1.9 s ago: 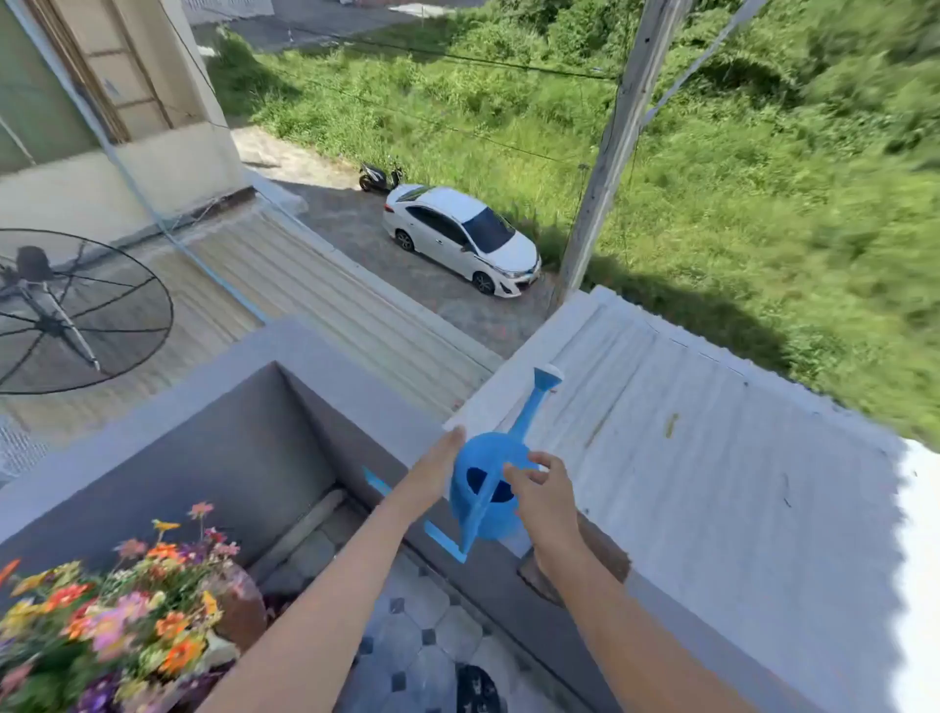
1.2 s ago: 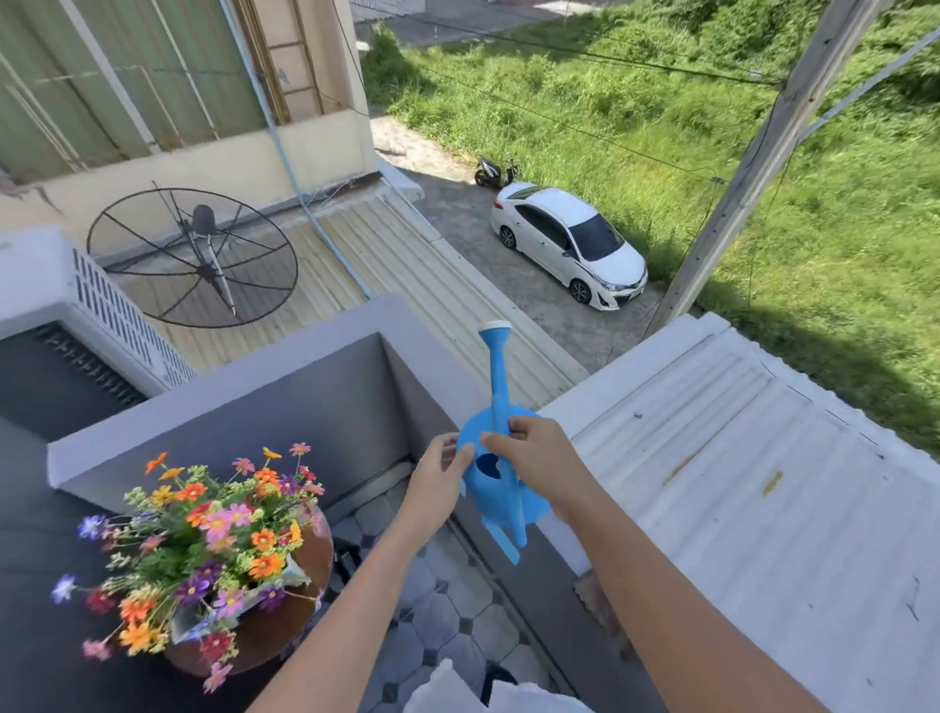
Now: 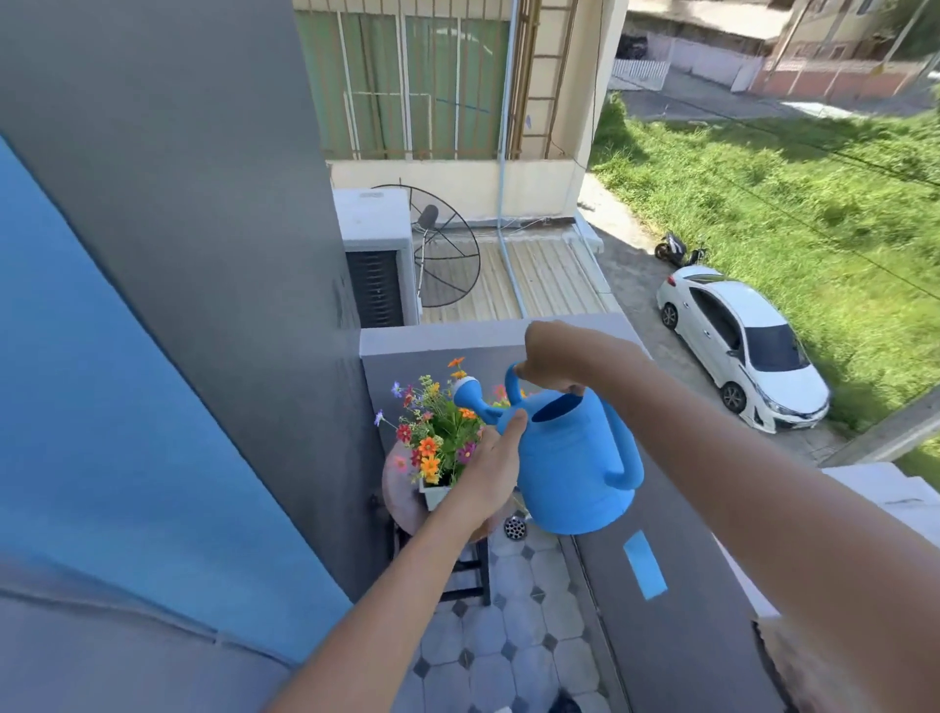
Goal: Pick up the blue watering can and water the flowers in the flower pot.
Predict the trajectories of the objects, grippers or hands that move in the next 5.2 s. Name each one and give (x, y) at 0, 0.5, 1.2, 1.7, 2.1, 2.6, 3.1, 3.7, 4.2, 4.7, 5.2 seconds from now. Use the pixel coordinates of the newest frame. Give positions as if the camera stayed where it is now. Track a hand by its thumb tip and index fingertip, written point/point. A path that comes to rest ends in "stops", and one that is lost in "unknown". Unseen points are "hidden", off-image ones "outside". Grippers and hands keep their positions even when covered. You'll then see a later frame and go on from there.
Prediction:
blue watering can: (570, 459) (556, 454) (607, 460) (653, 490) (614, 496) (597, 524) (669, 523) (695, 525) (657, 495) (635, 475) (655, 477)
left hand: (529, 404)/(548, 430) (509, 403)/(530, 428) (564, 396)/(567, 431) (610, 423)/(605, 448) (568, 436)/(564, 455) (543, 470)/(547, 493) (619, 466)/(601, 482) (647, 460)/(632, 482) (625, 436)/(613, 458) (602, 413)/(599, 440) (615, 414)/(618, 441)
right hand: (529, 363)/(546, 365) (508, 362)/(525, 360) (562, 357)/(583, 354) (610, 377)/(634, 384) (561, 392)/(587, 400) (527, 419)/(558, 424) (602, 415)/(633, 420) (636, 410)/(668, 418) (609, 384)/(640, 388) (592, 370)/(622, 371) (610, 375)/(642, 384)

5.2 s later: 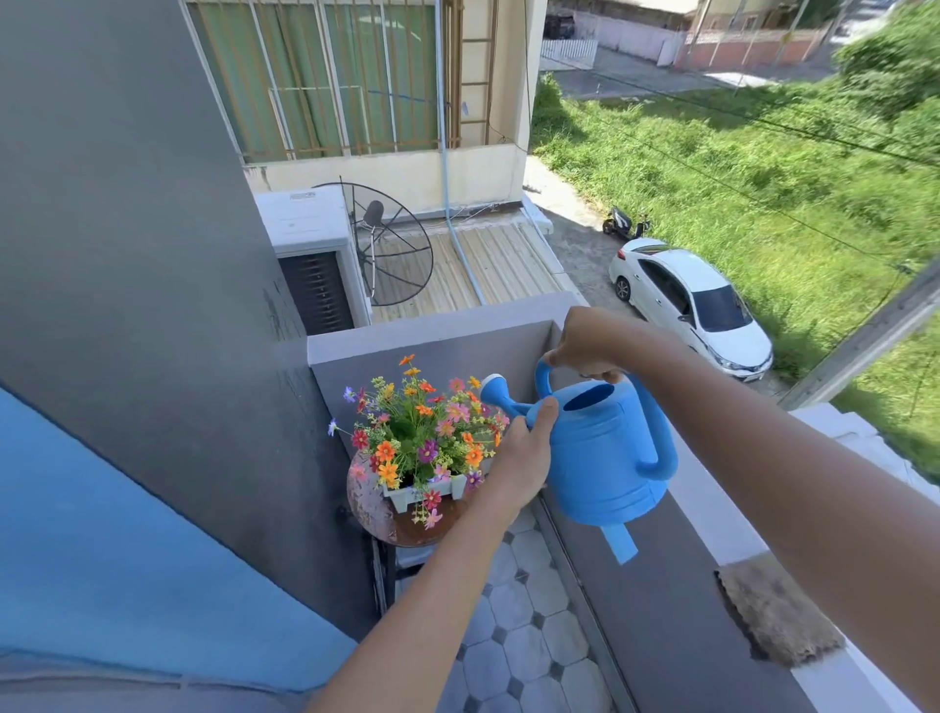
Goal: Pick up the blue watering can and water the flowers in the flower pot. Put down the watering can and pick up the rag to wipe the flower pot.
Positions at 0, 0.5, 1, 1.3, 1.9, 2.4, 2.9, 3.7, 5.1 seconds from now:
blue watering can: (602, 450) (532, 420) (491, 428) (497, 449) (608, 487) (578, 478) (596, 466) (683, 443) (690, 443)
brown rag: (777, 610) (777, 610) (777, 610) (777, 610) (777, 610) (777, 610) (777, 610) (777, 610) (758, 617)
left hand: (556, 393)/(566, 418) (477, 369)/(494, 395) (431, 381)/(454, 404) (439, 411)/(456, 425) (549, 440)/(540, 455) (552, 428)/(547, 438) (595, 421)/(574, 417) (685, 404)/(681, 411) (765, 577)/(755, 557)
right hand: (550, 354)/(581, 360) (472, 328)/(496, 321) (425, 340)/(450, 338) (428, 362)/(459, 364) (530, 393)/(563, 389) (554, 382)/(579, 409) (635, 415)/(615, 429) (720, 412)/(705, 428) (790, 591)/(825, 587)

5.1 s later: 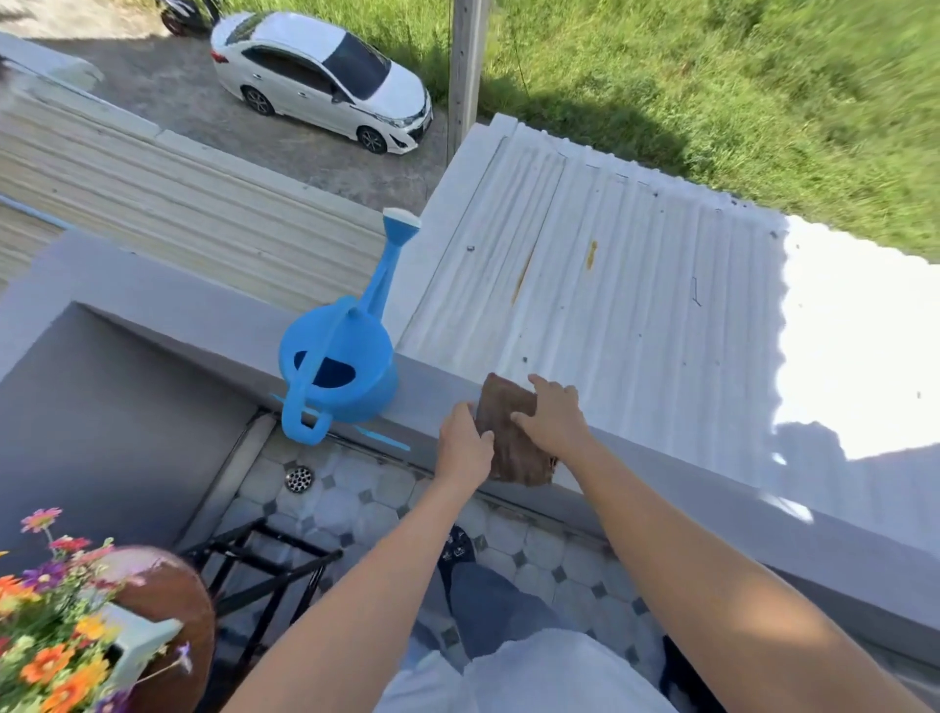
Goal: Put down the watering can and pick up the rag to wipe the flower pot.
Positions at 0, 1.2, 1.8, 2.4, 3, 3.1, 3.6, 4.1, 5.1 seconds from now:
pale green pot of colorful flowers: (73, 639) (73, 639) (41, 668) outside outside outside outside outside outside
brown rag: (513, 429) (257, 588) (271, 572) (224, 575) outside outside outside outside outside
left hand: (490, 430)/(475, 411) outside/(167, 699) (116, 676)/(125, 653) outside outside outside outside outside outside
right hand: (514, 414)/(533, 378) (200, 662)/(228, 663) (210, 626)/(219, 628) (160, 585)/(171, 629) outside outside outside outside outside

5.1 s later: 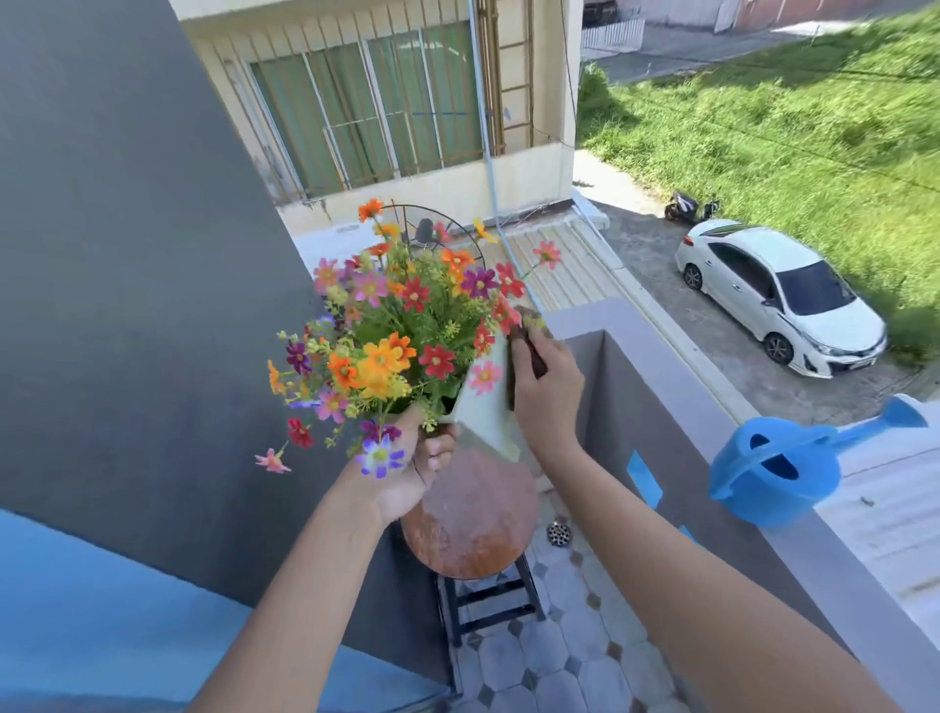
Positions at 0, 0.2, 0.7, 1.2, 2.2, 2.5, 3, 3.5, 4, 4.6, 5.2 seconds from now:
pale green pot of colorful flowers: (419, 353) (419, 350) (401, 330) (426, 332) (450, 330) (458, 317) (426, 325) (419, 326) (404, 312) (415, 321) (409, 308)
brown rag: (523, 350) (526, 373) (488, 414) (525, 319) (562, 399) (541, 391) (493, 422) (511, 375) (484, 389) (524, 341) (492, 374)
left hand: (429, 406)/(445, 408) (434, 412)/(438, 414) (422, 390)/(429, 391) (406, 387)/(425, 397) (388, 363)/(379, 382) (399, 360)/(406, 402) (467, 363)/(473, 397) (431, 395)/(446, 403) (425, 378)/(422, 384) (440, 387)/(448, 393) (438, 372)/(449, 379)
right hand: (521, 346)/(515, 339) (530, 350)/(522, 355) (479, 415)/(481, 395) (524, 297)/(522, 289) (532, 334)/(546, 341) (535, 332)/(546, 359) (488, 368)/(507, 398) (522, 329)/(515, 340) (475, 401)/(468, 371) (528, 311)/(511, 319) (495, 349)/(488, 330)

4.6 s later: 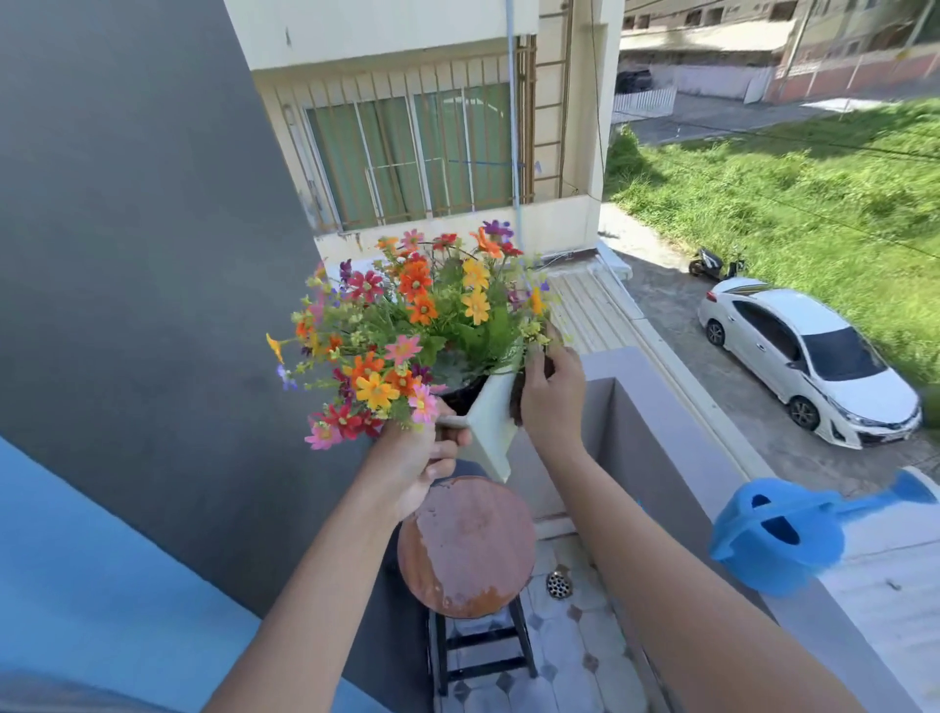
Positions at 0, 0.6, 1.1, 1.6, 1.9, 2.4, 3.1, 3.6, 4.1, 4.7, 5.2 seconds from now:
pale green pot of colorful flowers: (429, 353) (425, 340) (459, 353) (470, 365) (469, 377) (476, 361) (435, 357) (439, 362) (446, 370) (424, 368) (397, 350)
brown rag: (529, 379) (496, 408) (568, 392) (572, 427) (573, 445) (543, 439) (492, 453) (510, 403) (532, 386) (494, 385) (493, 450)
left hand: (446, 415)/(453, 421) (445, 402)/(455, 408) (423, 405)/(416, 418) (411, 397)/(404, 419) (412, 406)/(402, 429) (460, 424)/(441, 424) (464, 414)/(478, 443) (452, 420)/(469, 437) (465, 437)/(482, 448) (444, 424)/(456, 434) (416, 410)/(425, 413)
right hand: (535, 352)/(519, 359) (500, 385)/(495, 366) (559, 356)/(553, 355) (541, 372)/(556, 384) (540, 382)/(579, 395) (537, 383)/(568, 400) (503, 392)/(485, 393) (496, 424)/(504, 373) (536, 385)/(539, 351) (493, 388)/(495, 356) (498, 435)/(503, 420)

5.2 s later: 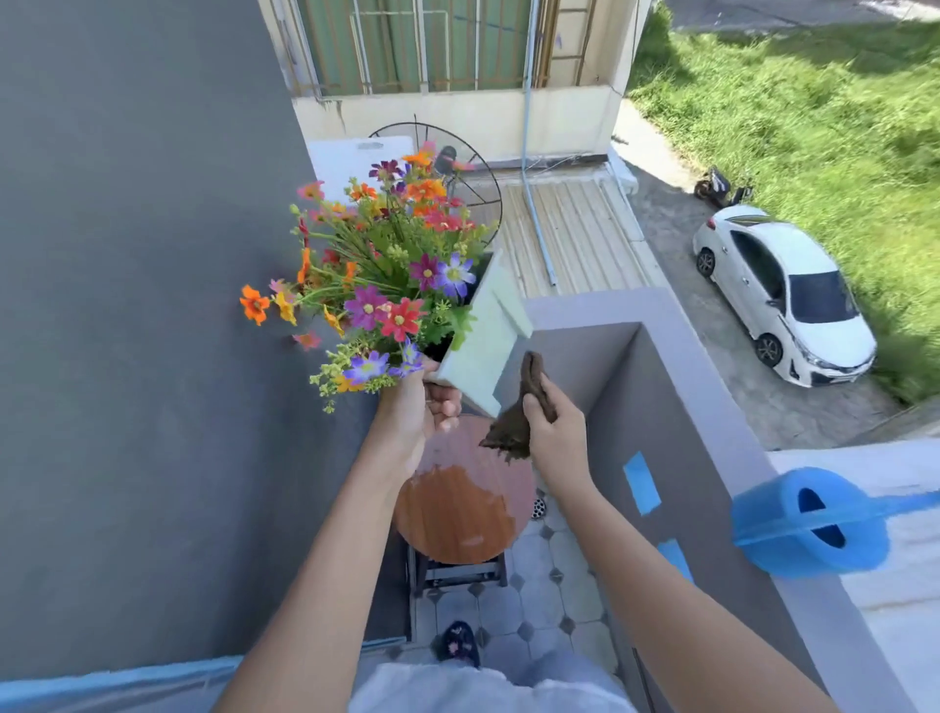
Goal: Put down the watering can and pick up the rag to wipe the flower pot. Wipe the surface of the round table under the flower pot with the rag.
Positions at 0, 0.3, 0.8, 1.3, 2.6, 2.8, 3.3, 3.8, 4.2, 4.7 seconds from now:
pale green pot of colorful flowers: (416, 290) (417, 307) (417, 326) (416, 311) (412, 318) (416, 321) (413, 312) (411, 310) (412, 314) (415, 320)
brown rag: (519, 416) (483, 472) (429, 509) (502, 442) (456, 472) (412, 507) (411, 465) (427, 427) (471, 419) (439, 494)
left hand: (436, 371)/(450, 380) (440, 375)/(451, 379) (422, 372)/(434, 374) (426, 353)/(438, 356) (416, 351)/(426, 354) (416, 350)/(426, 352) (418, 348)/(428, 349) (415, 345)/(426, 346) (414, 347)/(425, 349) (419, 357)/(430, 359)
right hand: (527, 400)/(532, 379) (481, 459)/(478, 448) (431, 538)/(418, 520) (496, 465)/(490, 456) (463, 487)/(453, 467) (420, 521)/(405, 506) (417, 482)/(407, 463) (429, 440)/(422, 425) (471, 428)/(468, 415) (441, 479)/(441, 465)

